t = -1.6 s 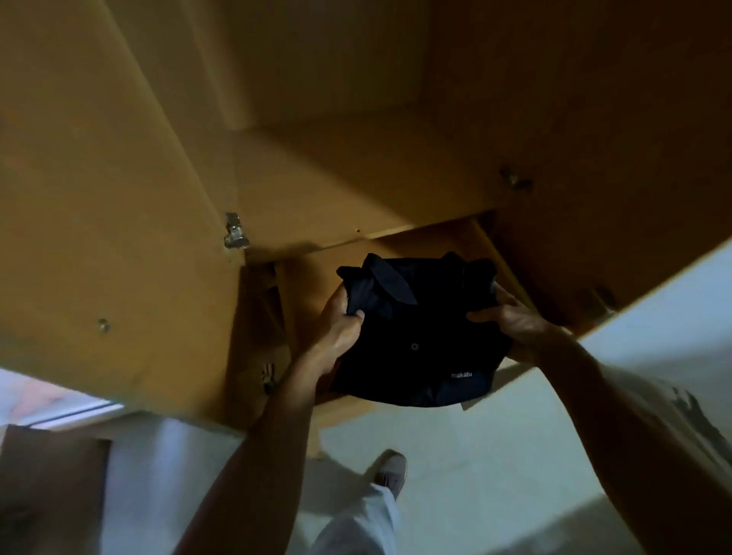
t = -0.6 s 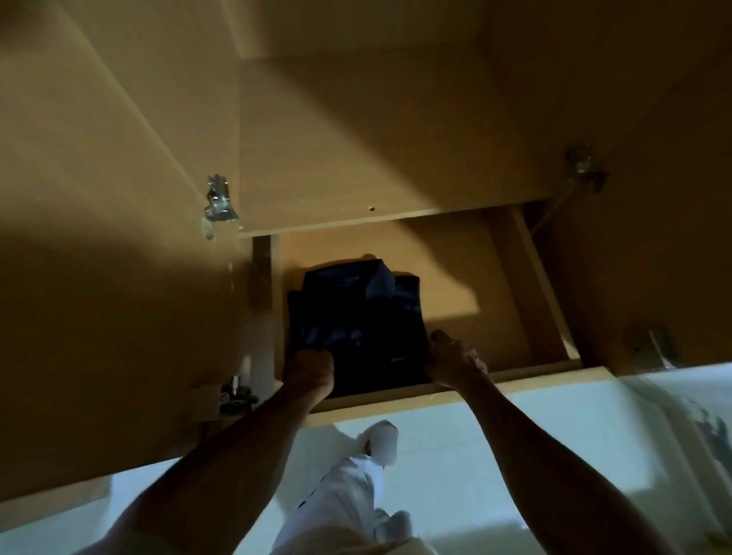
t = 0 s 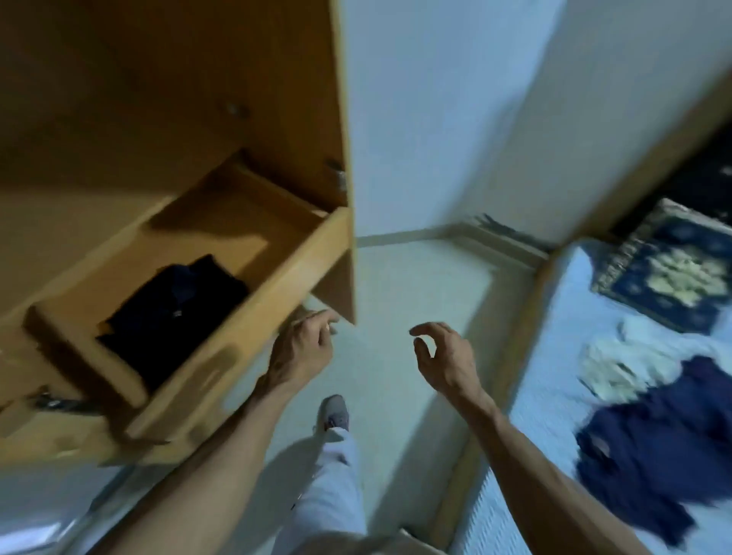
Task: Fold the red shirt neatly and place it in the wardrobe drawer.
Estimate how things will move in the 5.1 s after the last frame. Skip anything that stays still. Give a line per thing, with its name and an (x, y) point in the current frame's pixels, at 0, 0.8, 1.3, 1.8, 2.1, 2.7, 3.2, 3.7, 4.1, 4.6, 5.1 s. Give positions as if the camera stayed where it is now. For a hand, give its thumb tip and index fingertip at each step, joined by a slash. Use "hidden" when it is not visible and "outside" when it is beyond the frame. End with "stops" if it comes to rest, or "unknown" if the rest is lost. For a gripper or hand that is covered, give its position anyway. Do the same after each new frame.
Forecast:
left hand: (321, 329)/(336, 321) outside outside outside outside outside outside outside outside outside outside
right hand: (418, 342)/(411, 334) outside outside outside outside outside outside outside outside outside outside

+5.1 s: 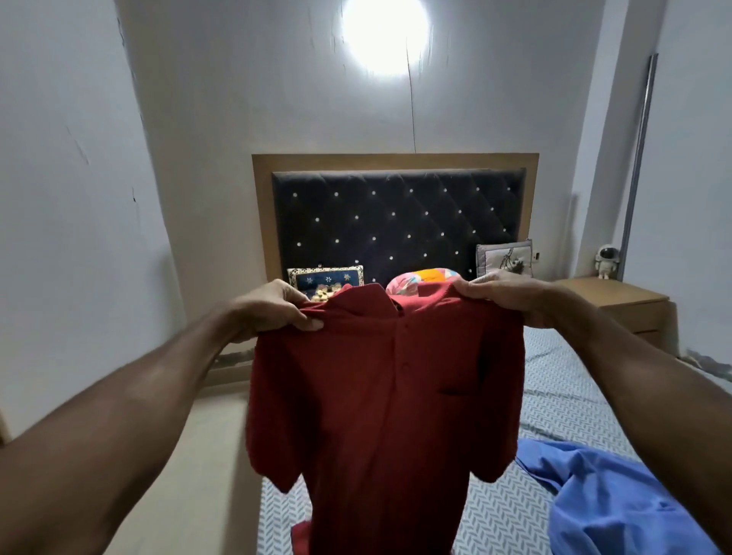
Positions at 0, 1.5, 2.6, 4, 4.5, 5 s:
red polo shirt: (389, 412) (407, 327) (421, 516) (423, 510) stops
light blue shirt: (612, 503) (612, 503) (612, 503) (612, 503) (612, 503) (635, 515)
left hand: (321, 330)/(319, 326) (295, 331)/(313, 315) outside outside outside outside
right hand: (452, 291)/(455, 308) (521, 327)/(502, 310) outside (597, 545)/(618, 526) outside outside

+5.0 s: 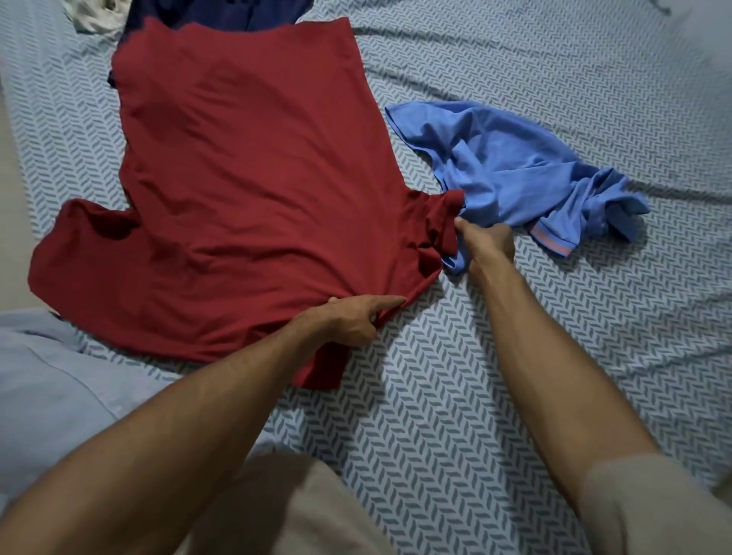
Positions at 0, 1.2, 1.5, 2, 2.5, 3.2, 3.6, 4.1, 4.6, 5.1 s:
red polo shirt: (257, 195) (259, 196) (262, 204) (274, 202) (246, 214) (219, 212) (236, 192) (267, 196) (291, 206) (294, 223)
light blue shirt: (515, 174) (437, 146) stops
left hand: (369, 336)/(403, 295) (366, 334)/(409, 298) (371, 335)/(409, 297) (324, 292)/(338, 264) (54, 285)/(59, 295) (15, 291)/(21, 289) (122, 209)/(121, 195) (132, 173)/(135, 190) (121, 194)/(113, 191) (133, 183)/(126, 192)
right hand: (458, 218)/(471, 229) (497, 231)/(517, 207) (454, 201)/(469, 198) (395, 210)/(404, 188) (101, 340)/(108, 307) (88, 242)/(88, 236) (152, 147)/(138, 144) (129, 41)/(129, 33) (125, 25)/(131, 20) (284, 64)/(281, 59)

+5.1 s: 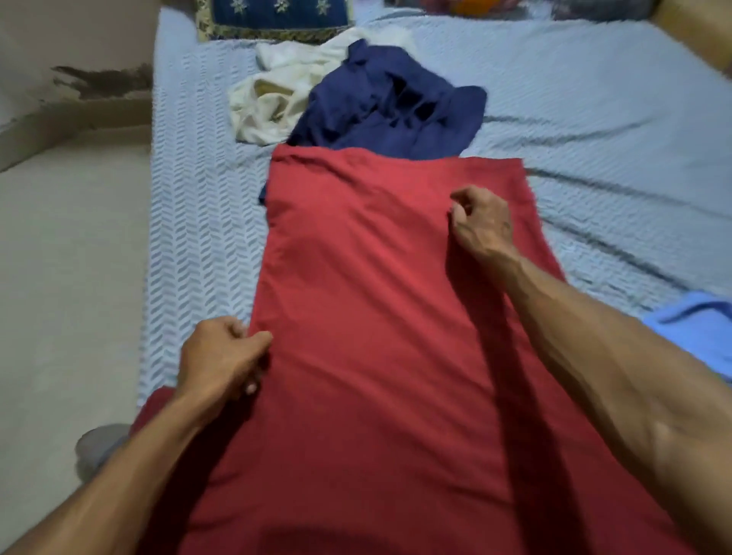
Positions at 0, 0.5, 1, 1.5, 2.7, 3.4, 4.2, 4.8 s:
red polo shirt: (395, 366) (395, 366) (411, 327) (434, 342) (438, 398) (480, 417) (488, 419) (467, 355)
left hand: (263, 338)/(253, 351) (503, 197)/(501, 188) (521, 167)/(535, 165) (461, 277)/(451, 237) (131, 499)/(143, 466) outside/(490, 503) outside (320, 229)/(311, 248)
right hand: (458, 210)/(452, 201) (562, 243)/(557, 234) (563, 237)/(557, 234) (539, 253)/(545, 241) (235, 481)/(217, 466) (502, 456)/(470, 485) (515, 482)/(532, 435) (393, 384)/(410, 379)

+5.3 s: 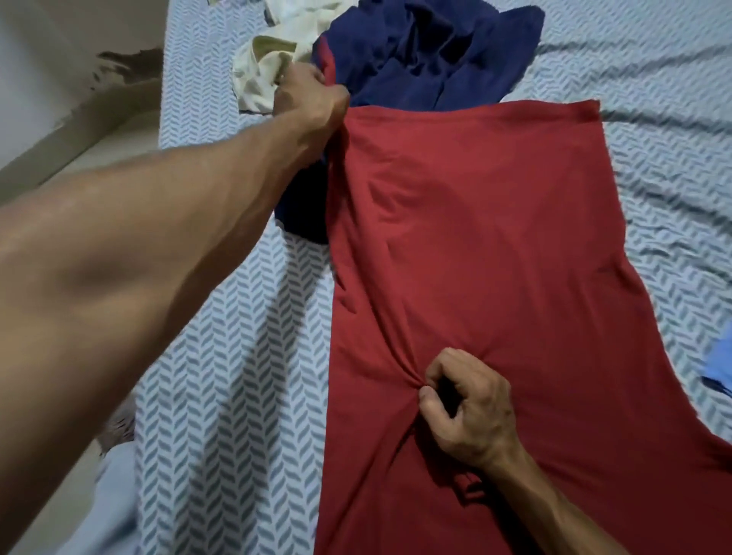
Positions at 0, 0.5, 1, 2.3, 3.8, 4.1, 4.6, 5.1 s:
red polo shirt: (480, 332) (497, 346) (491, 373) (475, 388) (460, 451) (462, 438) (457, 396) (452, 376)
left hand: (332, 100)/(329, 106) (416, 105)/(410, 128) outside outside/(416, 493) (361, 553)/(364, 528) (397, 506)/(366, 443) (473, 412)/(458, 401) (452, 428)/(446, 425)
right hand: (426, 385)/(436, 389) (440, 392)/(452, 396) (445, 401)/(475, 419) outside outside outside (491, 251)/(507, 233) (525, 144)/(539, 122)

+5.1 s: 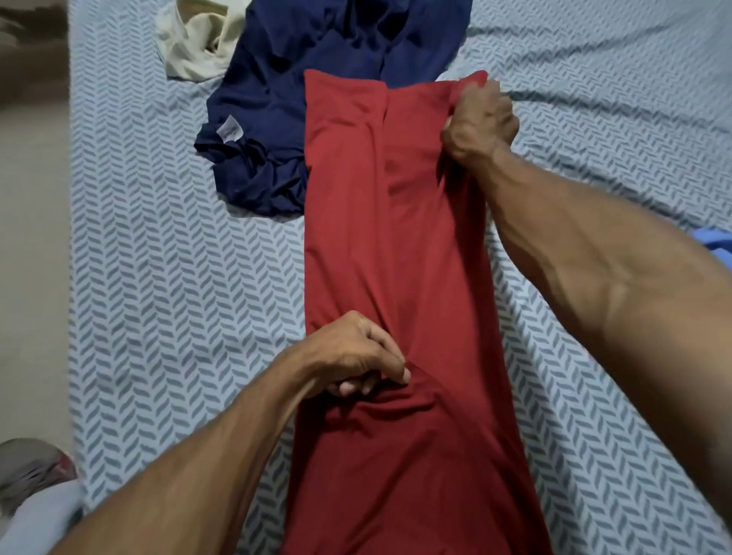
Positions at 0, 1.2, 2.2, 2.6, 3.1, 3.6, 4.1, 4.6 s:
red polo shirt: (406, 338) (407, 341) (387, 322) (391, 314) (395, 324) (391, 323) (391, 323) (396, 291)
left hand: (407, 379)/(401, 377) (391, 374)/(378, 372) (361, 524)/(325, 512) outside outside (295, 526)/(280, 505) (322, 177)/(318, 162) (316, 81)/(314, 89)
right hand: (463, 118)/(474, 97) (390, 102)/(383, 110) outside/(486, 511) outside/(557, 529) outside (518, 479)/(531, 425) (437, 161)/(446, 147) (452, 87)/(451, 105)

